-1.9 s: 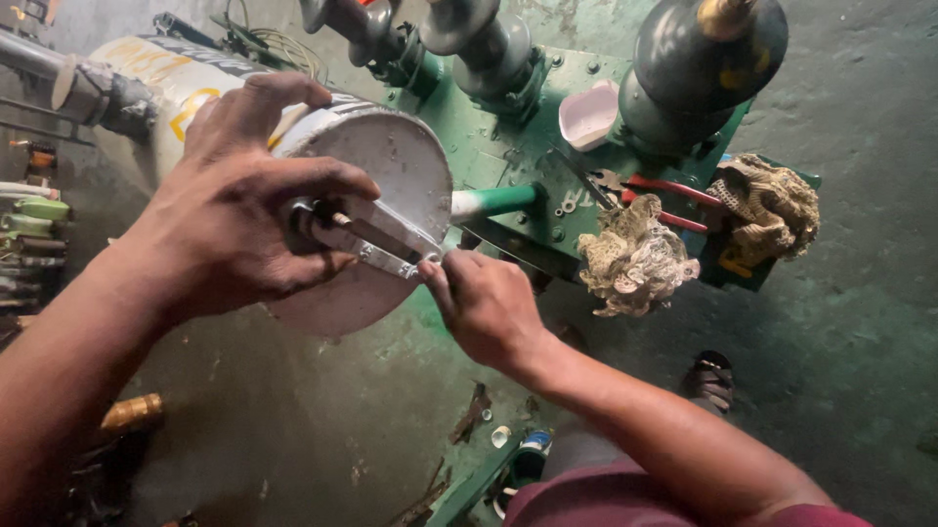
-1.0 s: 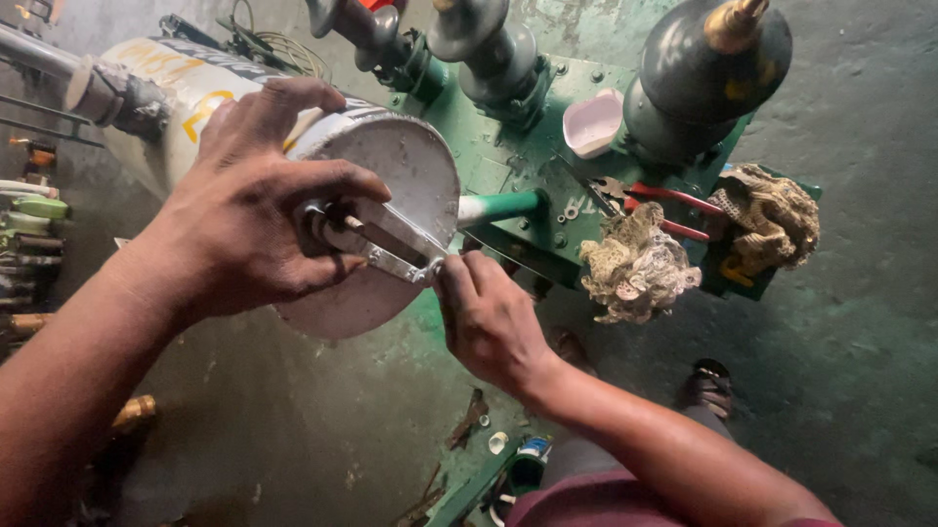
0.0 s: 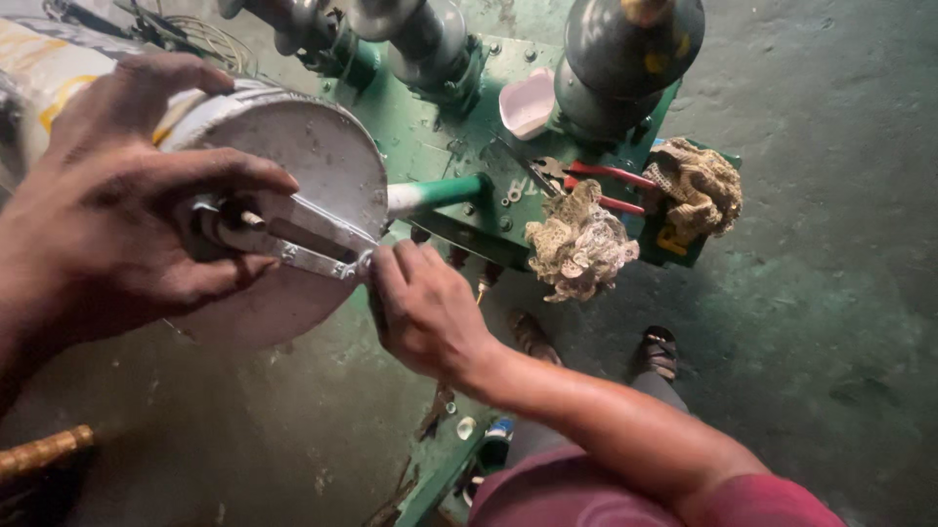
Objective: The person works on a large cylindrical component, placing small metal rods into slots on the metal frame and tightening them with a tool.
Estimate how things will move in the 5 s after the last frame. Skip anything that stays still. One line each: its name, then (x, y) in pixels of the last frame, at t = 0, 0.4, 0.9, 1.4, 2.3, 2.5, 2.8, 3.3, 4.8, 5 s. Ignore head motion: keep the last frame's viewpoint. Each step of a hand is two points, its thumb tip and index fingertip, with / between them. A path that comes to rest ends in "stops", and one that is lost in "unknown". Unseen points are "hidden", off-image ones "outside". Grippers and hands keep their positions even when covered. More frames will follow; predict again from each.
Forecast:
flat metal washer: (514, 195) (514, 195) (514, 195) (514, 195) (514, 195) (514, 195) hidden hidden (270, 232) (275, 231)
left hand: (250, 270)/(272, 185) (249, 269)/(272, 183) (263, 270)/(285, 192) (269, 270)/(288, 196) (264, 273)/(279, 197) (262, 274)/(279, 195) (252, 276)/(272, 196) (267, 277)/(291, 199) (256, 279)/(281, 203) (260, 279)/(283, 203)
right hand: (367, 274)/(384, 267) (365, 269)/(385, 271) (373, 272)/(393, 270) (371, 265)/(388, 268) (364, 275)/(385, 275) (363, 277)/(380, 275) (407, 265)/(414, 257) (523, 204)/(524, 206) (270, 265)/(256, 224) (283, 262)/(269, 222)

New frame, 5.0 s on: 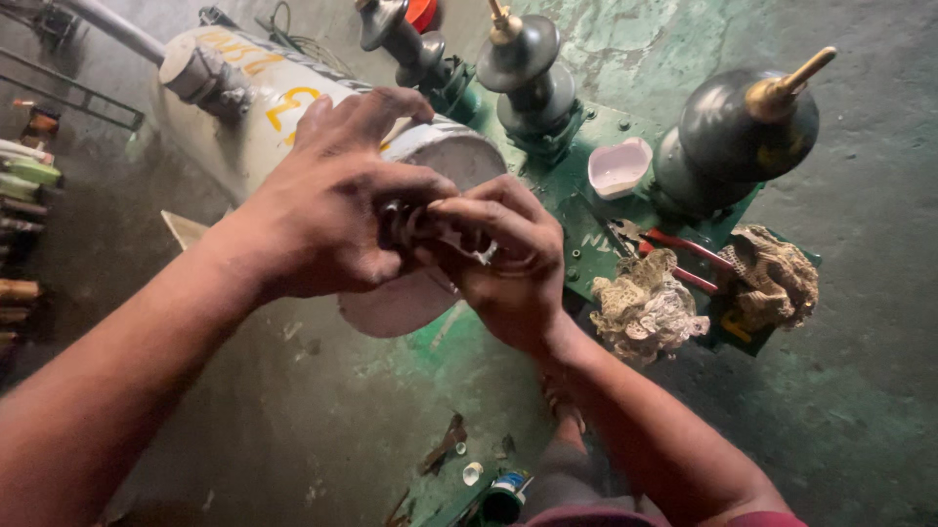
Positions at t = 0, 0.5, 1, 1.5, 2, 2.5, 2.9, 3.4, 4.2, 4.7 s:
steel hex nut: (576, 255) (596, 243) (556, 235) (419, 228) (410, 224) (397, 220) (409, 227) (395, 235) (396, 237) hidden
left hand: (401, 262)/(445, 202) (400, 263)/(443, 203) (400, 258)/(442, 203) (401, 257)/(432, 207) (400, 251)/(427, 208) (391, 257)/(425, 201) (402, 255)/(428, 208) (394, 258)/(425, 213) (394, 258)/(423, 217) (426, 200)/(438, 137)
right hand: (429, 252)/(439, 216) (590, 250)/(591, 239) (558, 244)/(558, 236) (424, 240)/(422, 211) (409, 230)/(425, 212) (409, 235)/(410, 211) (402, 231)/(421, 222) (400, 238)/(404, 217) (383, 239)/(408, 236) (385, 199)/(420, 228)

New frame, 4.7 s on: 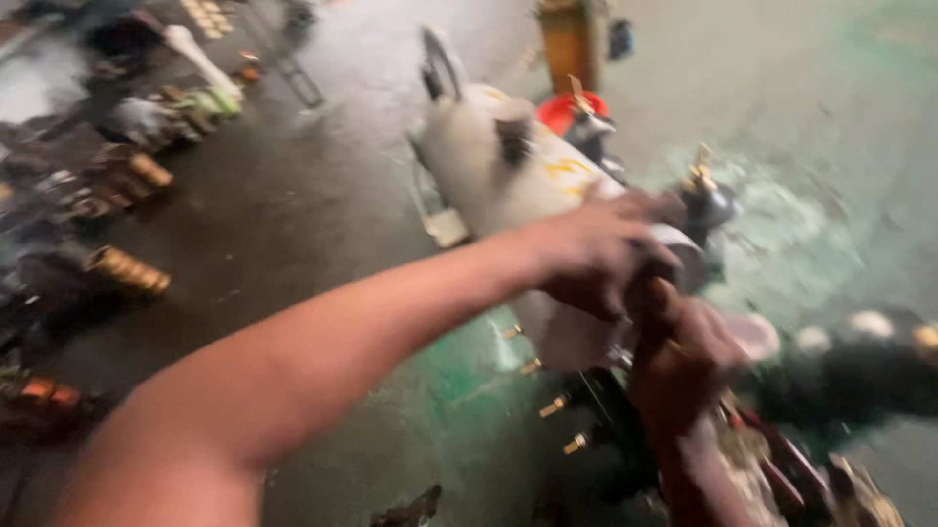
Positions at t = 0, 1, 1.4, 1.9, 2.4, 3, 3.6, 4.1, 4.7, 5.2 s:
steel hex nut: hidden hidden hidden hidden hidden (724, 284) (737, 271) (735, 275) (751, 266) (739, 270)
left hand: (630, 296)/(672, 261) (633, 298)/(675, 265) (633, 295)/(673, 259) (651, 275)/(681, 251) (697, 271)/(731, 250) (689, 300)/(745, 261) (698, 295)/(742, 267) (693, 293)/(741, 267) (704, 297)/(740, 277) (688, 282)/(720, 264)
right hand: (660, 288)/(659, 318) (657, 292)/(664, 305) (652, 289)/(670, 306) (664, 288)/(679, 308) (721, 292)/(726, 316) (735, 289)/(746, 305) (734, 281)/(749, 295) (734, 281)/(741, 290) (746, 262)/(721, 296) (733, 262)/(734, 286)

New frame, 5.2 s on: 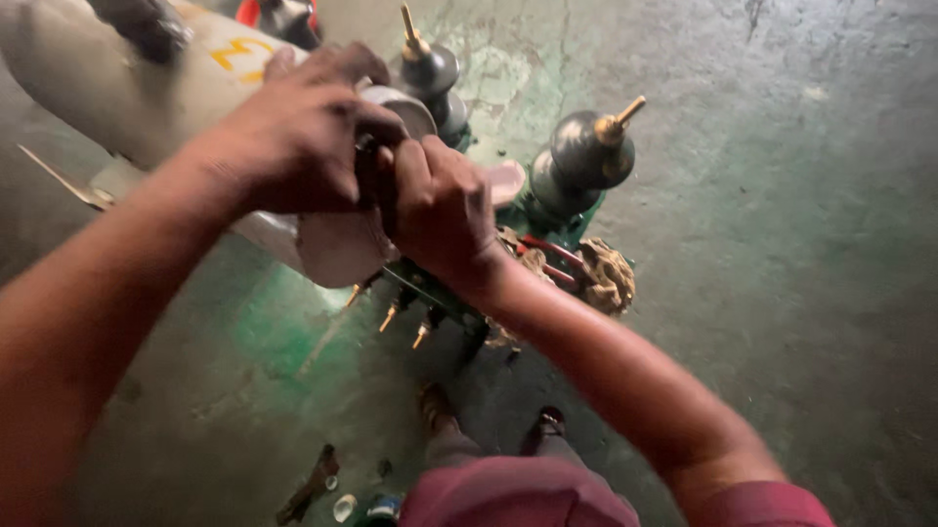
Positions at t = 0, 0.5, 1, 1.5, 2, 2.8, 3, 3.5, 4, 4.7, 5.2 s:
off-white crumpled rag: (520, 271) (520, 271) (520, 271) (507, 297) (451, 224) (472, 277) stops
steel open-ended wrench: hidden hidden hidden hidden (513, 283) (499, 287) (515, 322) (531, 278) (523, 173) (480, 175) (486, 166)
steel hex nut: (387, 152) (381, 171) (377, 187) stops
left hand: (368, 185)/(390, 150) (355, 205)/(390, 160) (344, 216)/(381, 164) (343, 222)/(380, 167) (335, 230)/(375, 171) (324, 250)/(354, 200) (307, 251)/(339, 203) (368, 267)/(405, 222) (394, 277)/(426, 242) (402, 264)/(444, 225) (408, 258)/(441, 220)
right hand: (382, 144)/(402, 171) (378, 171)/(395, 178) (453, 185)/(453, 218) (500, 340)/(504, 302) (451, 269)/(451, 249) (512, 306)/(516, 296) (518, 331)/(521, 331) (524, 278)/(525, 264) (520, 167)/(555, 87) (486, 156)/(515, 103) (490, 159)/(519, 103)

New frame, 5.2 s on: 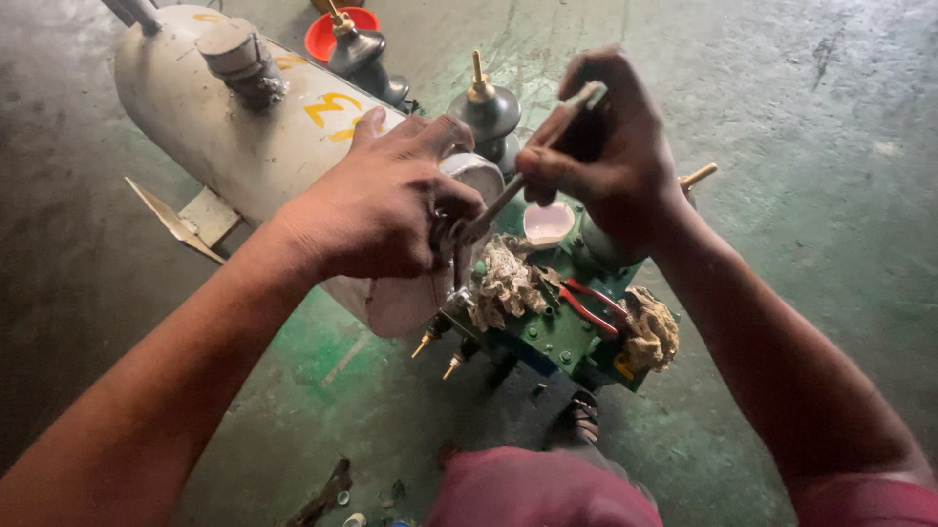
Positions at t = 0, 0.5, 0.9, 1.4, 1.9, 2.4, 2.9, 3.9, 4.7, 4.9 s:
steel open-ended wrench: (528, 168) (521, 167) (519, 193) (495, 200) (471, 206) (467, 207) (460, 270) (515, 141) (492, 131) (431, 266)
left hand: (436, 254)/(474, 220) (436, 250)/(459, 231) (433, 247)/(462, 226) (417, 249)/(461, 216) (421, 252)/(462, 220) (419, 250)/(458, 218) (426, 241)/(465, 206) (430, 238)/(463, 197) (434, 226)/(460, 181) (441, 239)/(468, 193)
right hand: (531, 163)/(567, 107) (538, 159)/(555, 107) (530, 178)/(519, 159) (530, 199)/(483, 193) (512, 196)/(498, 189) (508, 193)/(487, 188) (459, 246)/(445, 263) (519, 199)/(472, 188) (501, 204)/(479, 191) (414, 232)/(405, 225)

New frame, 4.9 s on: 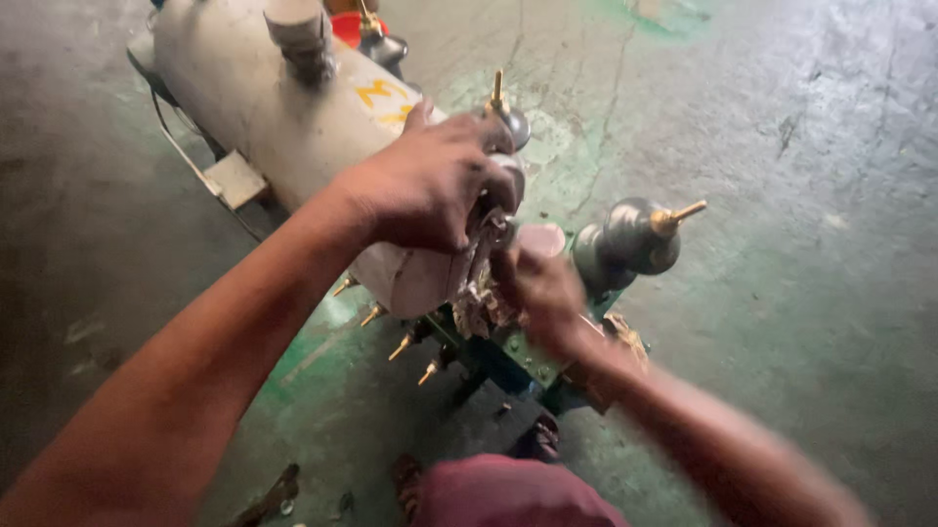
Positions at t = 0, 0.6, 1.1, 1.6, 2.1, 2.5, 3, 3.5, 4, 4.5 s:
steel open-ended wrench: (510, 261) (542, 225) (513, 154) (478, 282) (539, 234) (545, 159) (495, 270) (527, 270) (540, 162) (473, 313)
left hand: (473, 245)/(505, 206) (461, 246)/(494, 219) (462, 234)/(489, 185) (461, 249)/(492, 216) (458, 259)/(490, 227) (464, 236)/(492, 201) (462, 249)/(493, 227) (453, 259)/(484, 227) (463, 235)/(487, 207) (459, 253)/(493, 218)
right hand: (471, 232)/(462, 225) (555, 231)/(534, 221) (503, 238)/(499, 212) (486, 261)/(468, 265) (557, 242)/(528, 231) (516, 227)/(513, 206) (471, 233)/(452, 240) (521, 278)/(510, 263) (508, 233)/(504, 223) (491, 282)/(476, 281)

